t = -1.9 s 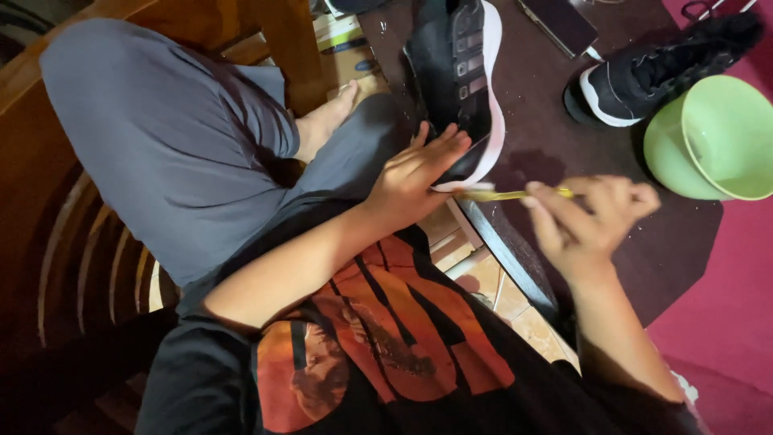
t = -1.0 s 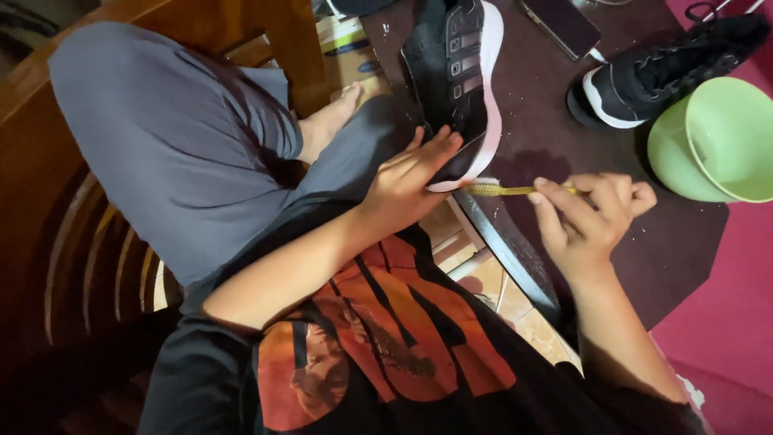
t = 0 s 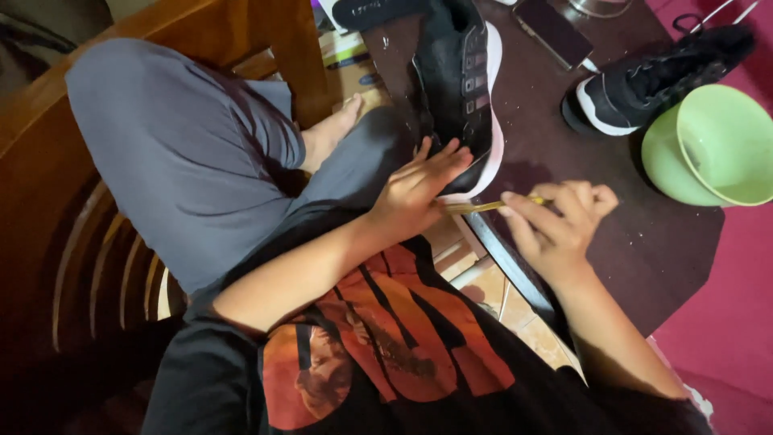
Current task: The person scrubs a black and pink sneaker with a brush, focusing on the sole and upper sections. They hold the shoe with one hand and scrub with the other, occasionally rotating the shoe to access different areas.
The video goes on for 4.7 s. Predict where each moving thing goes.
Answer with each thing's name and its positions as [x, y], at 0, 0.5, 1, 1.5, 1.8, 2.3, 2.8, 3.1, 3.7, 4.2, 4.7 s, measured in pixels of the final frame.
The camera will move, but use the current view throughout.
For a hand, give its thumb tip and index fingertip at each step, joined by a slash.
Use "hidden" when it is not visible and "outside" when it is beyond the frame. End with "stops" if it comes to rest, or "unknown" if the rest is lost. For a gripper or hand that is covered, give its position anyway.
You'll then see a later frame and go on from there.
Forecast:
black sneaker with pink-white sole: [459, 97] [459, 93] [453, 93] [466, 99] [463, 104] [462, 104] [460, 103] [463, 100] [464, 102] [480, 125] [472, 140]
yellow toothbrush: [500, 204] [507, 198] [530, 189] [501, 202] [525, 194] [500, 208] [534, 186] [523, 191] [498, 207] [520, 185] [537, 164]
left hand: [461, 196]/[470, 158] [452, 188]/[463, 162] [453, 188]/[455, 155] [457, 195]/[465, 167] [450, 194]/[456, 166] [442, 195]/[460, 166] [460, 193]/[463, 161] [459, 191]/[461, 161] [456, 189]/[461, 164] [451, 219]/[455, 186] [421, 235]/[435, 212]
right hand: [506, 208]/[506, 201] [515, 196]/[518, 192] [540, 194]/[542, 190] [509, 202]/[509, 197] [536, 194]/[536, 191] [506, 208]/[502, 203] [543, 190]/[542, 183] [530, 191]/[529, 185] [501, 206]/[502, 201] [522, 186]/[520, 177] [539, 170]/[539, 163]

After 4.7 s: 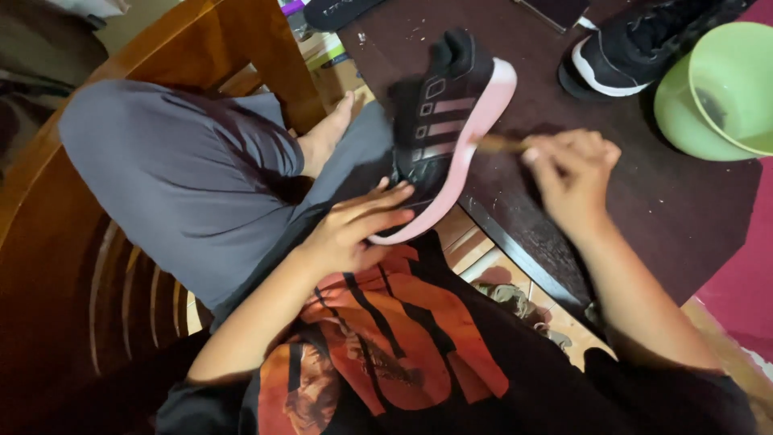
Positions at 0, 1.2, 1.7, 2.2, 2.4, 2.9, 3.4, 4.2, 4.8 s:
black sneaker with pink-white sole: [442, 135] [393, 144] [388, 143] [389, 151] [392, 167] [351, 178] [351, 182] [351, 186] [345, 185]
yellow toothbrush: [527, 146] [520, 132] [511, 137] [497, 151] [496, 153] [473, 131] [401, 110] [399, 129] [404, 120]
left hand: [401, 240]/[412, 216] [342, 220]/[340, 173] [365, 220]/[350, 160] [404, 163]/[377, 96] [417, 160]/[386, 113] [342, 162]/[333, 119] [344, 173]/[341, 159] [337, 183]/[336, 176] [330, 181]/[328, 166]
right hand: [529, 152]/[528, 146] [528, 143]/[518, 128] [521, 147]/[511, 133] [502, 158]/[491, 145] [502, 163]/[492, 148] [454, 192]/[470, 134] [376, 163]/[397, 123] [386, 132]/[400, 135] [395, 137]/[406, 131]

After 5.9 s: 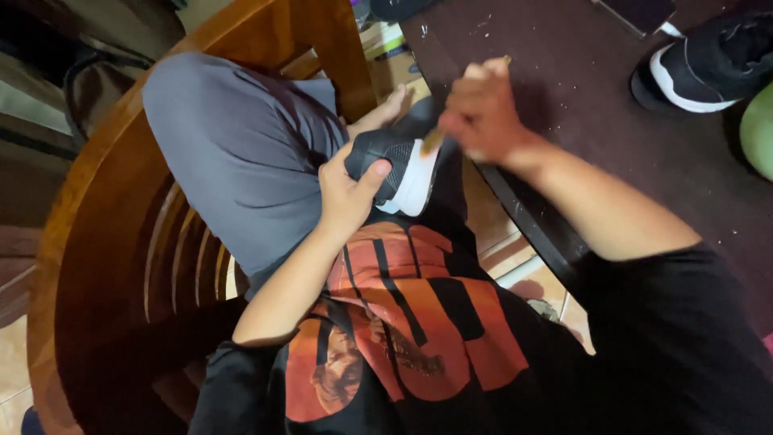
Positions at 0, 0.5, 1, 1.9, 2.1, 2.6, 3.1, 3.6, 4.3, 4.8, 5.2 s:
yellow toothbrush: [457, 114] [463, 112] [464, 109] [449, 138] [459, 116] [468, 118] [474, 116] [442, 113] [442, 124] [432, 128] [454, 115]
left hand: [384, 162]/[381, 149] [391, 166]/[384, 150] [385, 163]/[397, 108] [397, 172]/[389, 163] [398, 171]/[390, 168] [396, 167]/[385, 166] [396, 162]/[385, 147] [386, 161]/[379, 143] [391, 169]/[381, 164] [381, 162]/[364, 170] [390, 164]/[369, 169]
right hand: [440, 113]/[462, 125] [456, 117]/[471, 115] [458, 117]/[470, 112] [427, 151]/[456, 149] [435, 131]/[469, 125] [421, 161]/[471, 131] [407, 153]/[470, 130] [438, 101]/[444, 133] [430, 119]/[452, 136] [425, 120]/[441, 134] [427, 127]/[454, 128]

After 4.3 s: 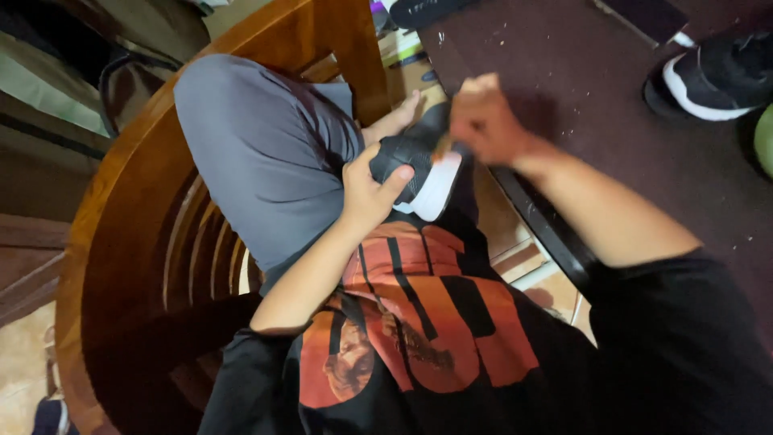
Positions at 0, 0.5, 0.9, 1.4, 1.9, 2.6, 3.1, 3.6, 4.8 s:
yellow toothbrush: [459, 126] [449, 130] [471, 118] [466, 110] [459, 118] [458, 131] [449, 138] stops
left hand: [408, 167]/[399, 163] [399, 161]/[382, 169] [408, 162]/[387, 168] [405, 154]/[387, 163] [410, 157]/[426, 104] [398, 162]/[392, 148] [403, 167]/[396, 156] [398, 167]/[394, 150] [406, 161]/[384, 171]
right hand: [448, 121]/[469, 138] [443, 122]/[458, 136] [445, 128]/[470, 131] [445, 116]/[474, 123] [448, 116]/[468, 130] [454, 130]/[462, 143] [448, 127]/[455, 142] [443, 125]/[448, 141] [440, 138]/[449, 143]

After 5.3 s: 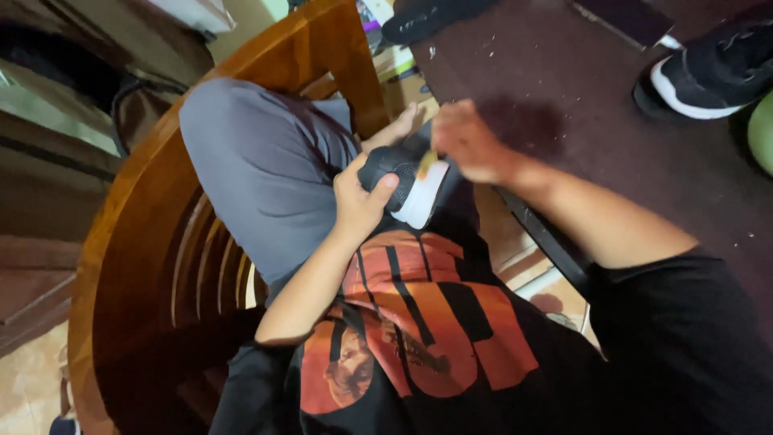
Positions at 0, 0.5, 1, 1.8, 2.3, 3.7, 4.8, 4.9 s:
yellow toothbrush: [440, 145] [447, 145] [449, 148] [448, 135] [453, 157] [472, 120] [453, 126] [443, 132]
left hand: [402, 171]/[384, 177] [399, 176]/[389, 173] [401, 175]/[393, 170] [403, 177]/[396, 168] [409, 181]/[398, 171] [400, 173]/[395, 153] [391, 171]/[384, 163] [390, 171]/[382, 165]
right hand: [432, 140]/[440, 156] [445, 138]/[463, 153] [446, 133]/[452, 157] [443, 127]/[461, 135] [427, 170]/[461, 163] [424, 158]/[466, 129] [442, 125]/[455, 132] [439, 123]/[449, 143]

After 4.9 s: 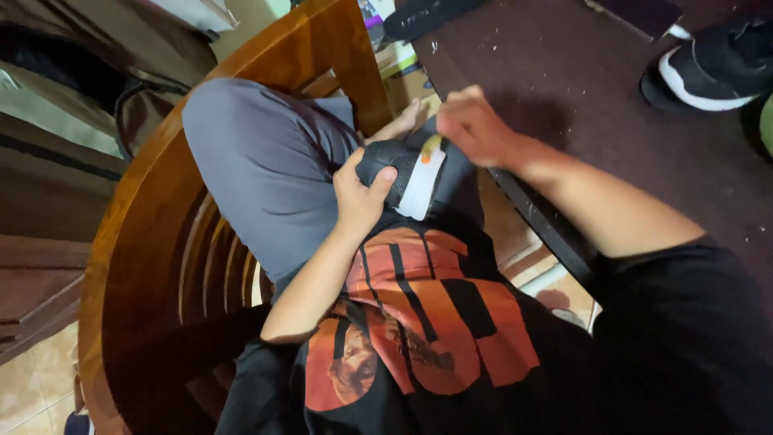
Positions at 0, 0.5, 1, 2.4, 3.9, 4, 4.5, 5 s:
black sneaker with pink-white sole: [402, 178] [398, 177] [397, 180] [405, 180] [425, 196] [425, 200] [426, 197] [421, 194]
yellow toothbrush: [444, 128] [450, 131] [445, 135] [447, 130] [466, 131] [466, 133] [462, 141] [451, 135]
left hand: [391, 169]/[384, 163] [386, 167]/[382, 161] [389, 161]/[377, 164] [390, 168]/[381, 169] [402, 167]/[396, 178] [402, 170]/[395, 177] [403, 177]/[398, 180] [392, 179]/[396, 173]
right hand: [440, 120]/[451, 139] [442, 123]/[457, 139] [441, 137]/[454, 150] [440, 117]/[444, 135] [458, 123]/[472, 136] [460, 125]/[471, 136] [453, 133]/[464, 144] [437, 124]/[462, 139]

